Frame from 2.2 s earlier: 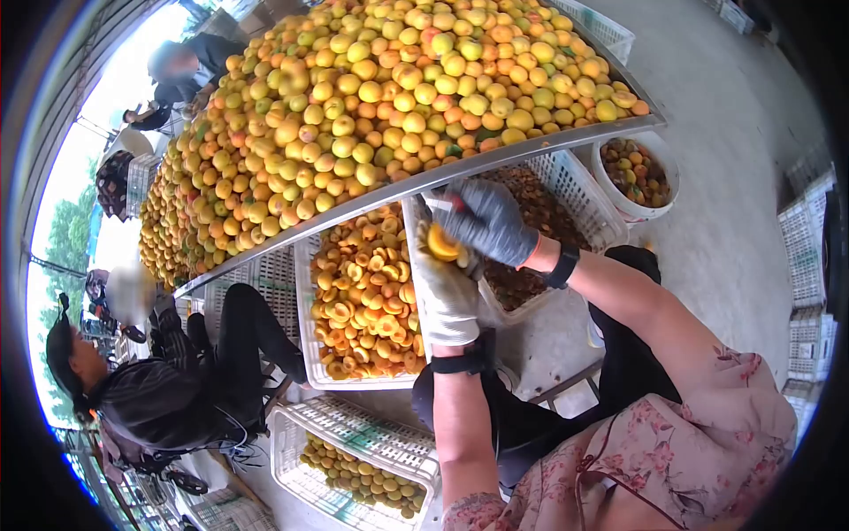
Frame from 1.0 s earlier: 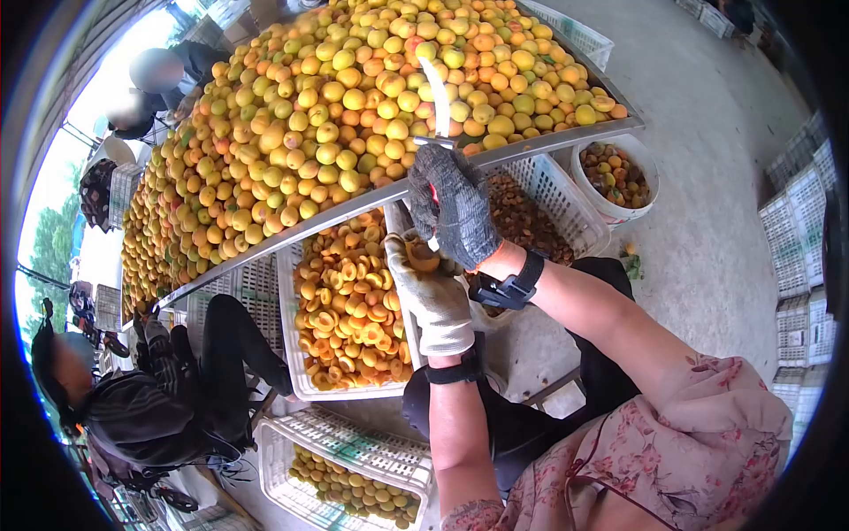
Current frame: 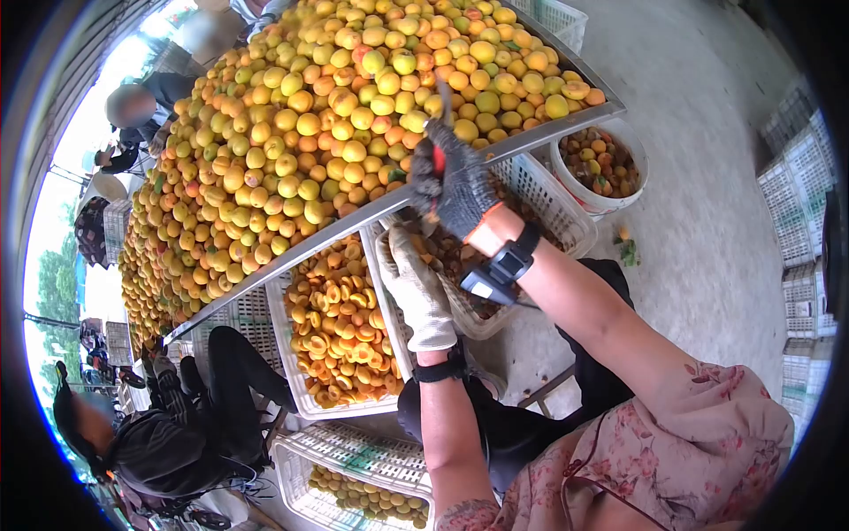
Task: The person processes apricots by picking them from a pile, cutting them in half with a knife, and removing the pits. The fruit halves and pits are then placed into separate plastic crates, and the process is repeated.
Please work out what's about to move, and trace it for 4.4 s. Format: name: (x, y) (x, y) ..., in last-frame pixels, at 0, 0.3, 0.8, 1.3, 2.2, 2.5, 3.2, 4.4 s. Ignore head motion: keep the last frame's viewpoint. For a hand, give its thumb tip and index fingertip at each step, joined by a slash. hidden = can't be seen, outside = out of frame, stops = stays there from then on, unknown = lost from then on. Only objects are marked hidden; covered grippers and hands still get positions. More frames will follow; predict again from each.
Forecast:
curved knife with red handle: (442, 130) (432, 105) (337, 144) (327, 243) (368, 263) (372, 275) (377, 263) (378, 226)
apricot half with pit: (419, 247) (318, 302) hidden hidden hidden hidden hidden hidden
yellow apricot: hidden hidden hidden (325, 273) (338, 260) (339, 263) (350, 258) (380, 245)
left hand: (391, 232)/(413, 230) (294, 308)/(294, 300) (342, 277)/(335, 260) (307, 291)/(319, 257) (319, 274)/(325, 254) (318, 278)/(335, 243) (334, 264)/(348, 240) (366, 253)/(376, 241)
right hand: (433, 123)/(427, 150) (420, 120)/(419, 123) (338, 146)/(347, 143) (334, 278)/(334, 237) (373, 274)/(373, 265) (377, 282)/(382, 270) (383, 273)/(387, 261) (371, 243)/(383, 241)

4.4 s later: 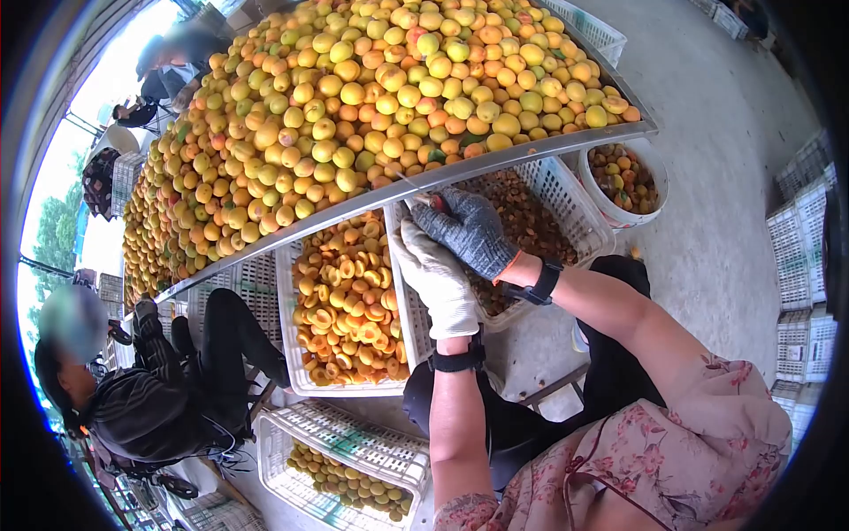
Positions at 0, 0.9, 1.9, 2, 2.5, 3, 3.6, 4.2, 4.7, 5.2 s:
curved knife with red handle: (424, 196) (337, 174) (497, 120) (491, 119) (462, 154) (396, 172) (370, 136) (410, 246) (424, 242) (435, 227)
yellow apricot: (422, 216) (347, 288) (468, 227) (468, 232) hidden hidden hidden hidden hidden hidden
yellow apricot half: hidden (336, 225) (477, 157) (475, 163) (457, 191) (412, 220) hidden hidden hidden hidden
small yellow-orange apricot: hidden hidden hidden hidden hidden hidden (375, 164) (368, 246) (393, 237) (407, 219)
left hand: (406, 222)/(415, 213) (313, 290)/(339, 273) (436, 213)/(461, 217) (432, 214)/(458, 213) (445, 219)/(399, 201) (429, 248)/(423, 244) (365, 232)/(366, 218) (368, 258)/(357, 227) (392, 244)/(386, 224) (393, 227)/(408, 213)
right hand: (416, 211)/(425, 213) (335, 190)/(324, 207) (489, 133)/(467, 149) (482, 151)/(463, 153) (455, 162)/(449, 185) (393, 194)/(394, 193) (378, 169)/(375, 150) (430, 262)/(423, 237) (430, 256)/(433, 246) (438, 237)/(441, 229)

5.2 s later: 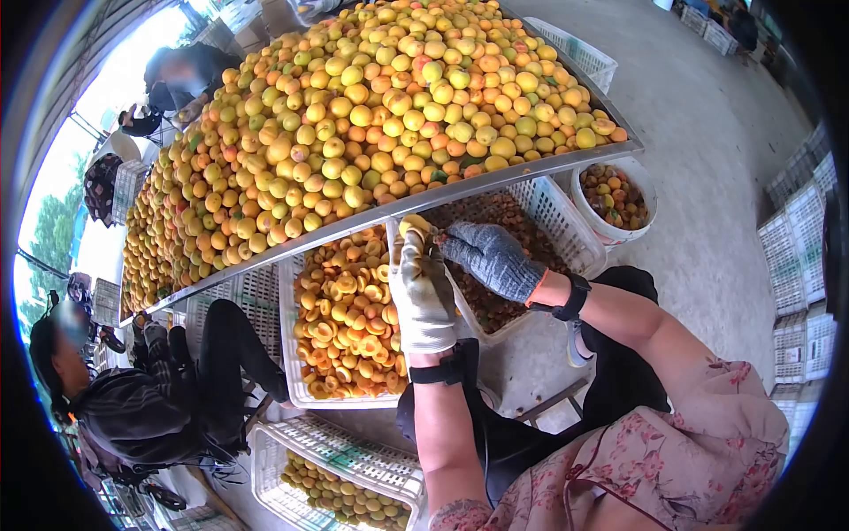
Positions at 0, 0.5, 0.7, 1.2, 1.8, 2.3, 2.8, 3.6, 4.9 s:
curved knife with red handle: (439, 236) (462, 219) (461, 195) (436, 204) (452, 207) (454, 186) (376, 170) (491, 143) (438, 92)
small yellow-orange apricot: (414, 228) (400, 233) (460, 227) (436, 234) (444, 245) (413, 251) (361, 291) (450, 245) (341, 274)
left hand: (401, 236)/(415, 223) (406, 245)/(396, 223) (469, 241)/(451, 214) (417, 232)/(429, 230) (430, 241)/(448, 242) (393, 243)/(423, 240) (332, 290)/(364, 276) (422, 233)/(449, 230) (356, 265)/(333, 266)
right hand: (443, 244)/(444, 239) (472, 234)/(466, 245) (458, 210)/(449, 212) (432, 223)/(441, 219) (447, 226)/(446, 213) (451, 198)/(441, 208) (355, 190)/(356, 209) (471, 153)/(475, 170) (428, 113)/(437, 110)

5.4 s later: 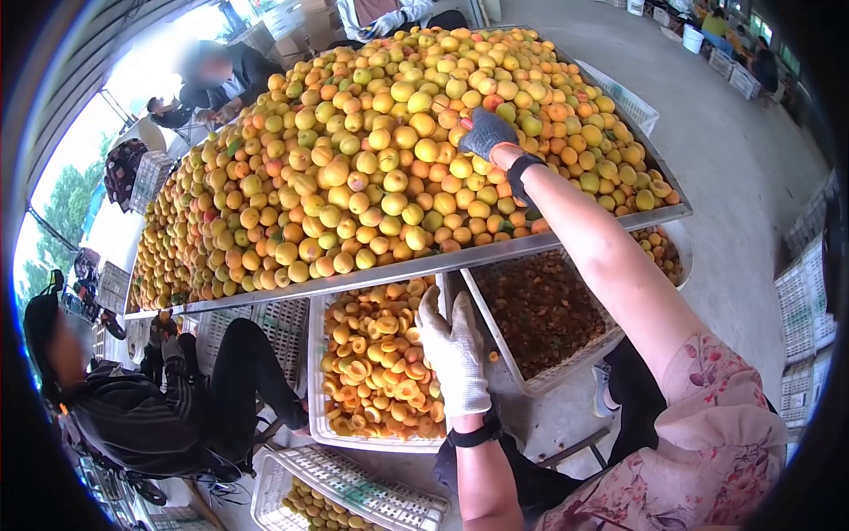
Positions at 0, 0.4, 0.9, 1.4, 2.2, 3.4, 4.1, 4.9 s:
curved knife with red handle: (462, 119) (548, 192) (633, 282) (622, 276) (569, 290) (554, 306) (542, 301) (530, 323)
large orange apricot: (464, 141) (539, 238) (608, 264) (596, 263) (523, 296) (515, 289) (519, 289) (486, 291)
left hand: (460, 299)/(435, 291) (560, 265)/(513, 231) (619, 277)/(605, 257) (604, 276)/(587, 246) (524, 309)/(512, 270) (498, 299)/(507, 281) (519, 296)/(505, 270) (460, 294)/(496, 279)
right hand: (461, 143)/(474, 124) (543, 244)/(537, 206) (636, 299)/(628, 286) (623, 292)/(615, 290) (586, 299)/(567, 294) (563, 318)/(558, 308) (550, 312)/(545, 304) (543, 334)/(539, 318)

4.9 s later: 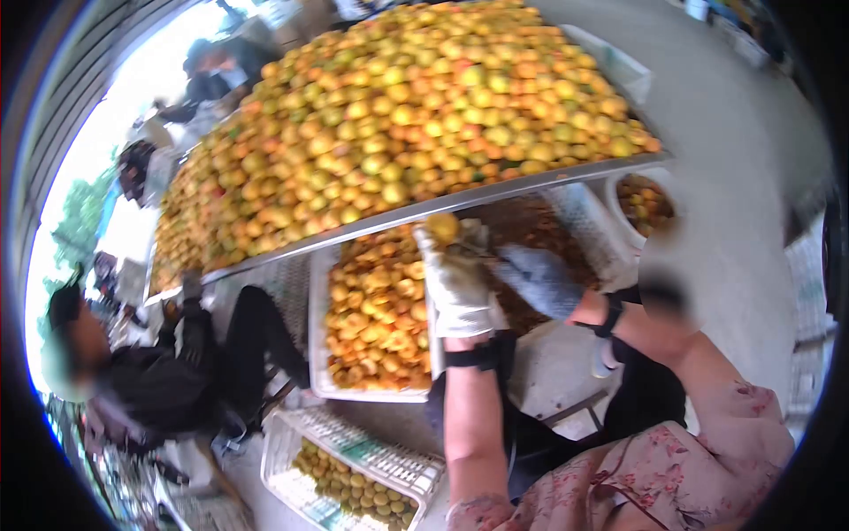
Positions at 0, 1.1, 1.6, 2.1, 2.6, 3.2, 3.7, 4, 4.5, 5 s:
curved knife with red handle: (488, 259) (464, 215) (452, 244) (503, 174) (473, 206) (528, 163) (524, 172) (534, 162) (524, 165) (505, 218)
large orange apricot: (442, 227) (457, 248) (464, 268) (500, 214) (471, 248) (481, 259) (486, 256) (497, 255) (440, 265) (391, 274)
left hand: (417, 231)/(451, 216) (456, 250)/(460, 239) (445, 253)/(470, 249) (379, 267)/(424, 249) (472, 245)/(460, 232) (454, 246)/(481, 247) (465, 239)/(487, 243) (472, 235)/(491, 236) (472, 225)/(494, 225) (391, 275)/(369, 256)
right hand: (501, 269)/(499, 255) (457, 234)/(467, 231) (453, 254)/(464, 242) (502, 183)/(491, 203) (472, 221)/(462, 225) (504, 170)/(501, 188) (505, 171)/(499, 177) (512, 167)/(512, 183) (501, 183)/(496, 182) (493, 247)/(490, 240)

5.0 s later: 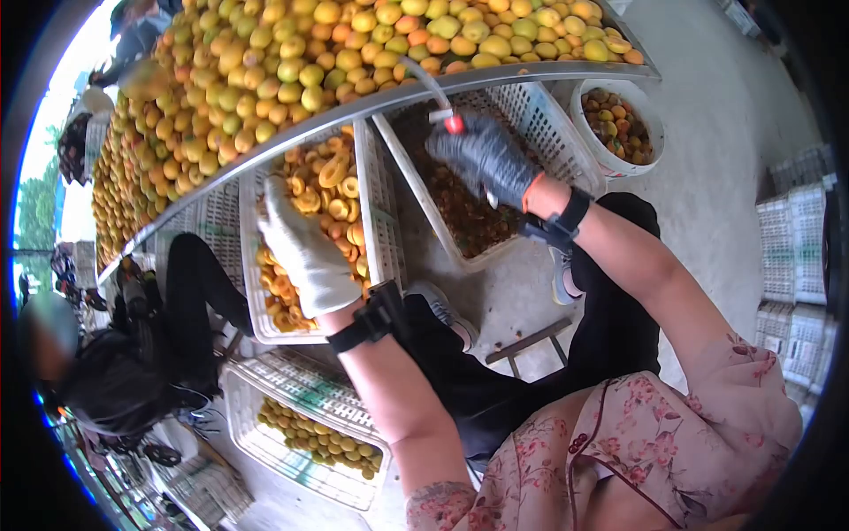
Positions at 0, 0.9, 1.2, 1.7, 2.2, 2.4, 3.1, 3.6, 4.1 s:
curved knife with red handle: (447, 115) (424, 238) (420, 258) (359, 164) (340, 12) (347, 18) (384, 99) (388, 135) (380, 153)
red-blushed apricot: hidden hidden hidden hidden hidden (357, 23) (353, 127) (333, 143) (337, 143)
left hand: (304, 198)/(277, 178) (256, 288)/(277, 280) (244, 300)/(263, 267) (295, 219)/(299, 201) (441, 173)/(421, 160) (419, 154)/(401, 145) (336, 143)/(342, 115) (300, 160)/(320, 121) (304, 149)/(332, 120)
right hand: (431, 152)/(428, 144) (424, 242)/(431, 233) (415, 262)/(422, 253) (341, 176)/(349, 163) (350, 15)/(352, 11) (353, 27)/(354, 17) (367, 145)/(365, 97) (401, 154)/(394, 128) (404, 174)/(398, 148)

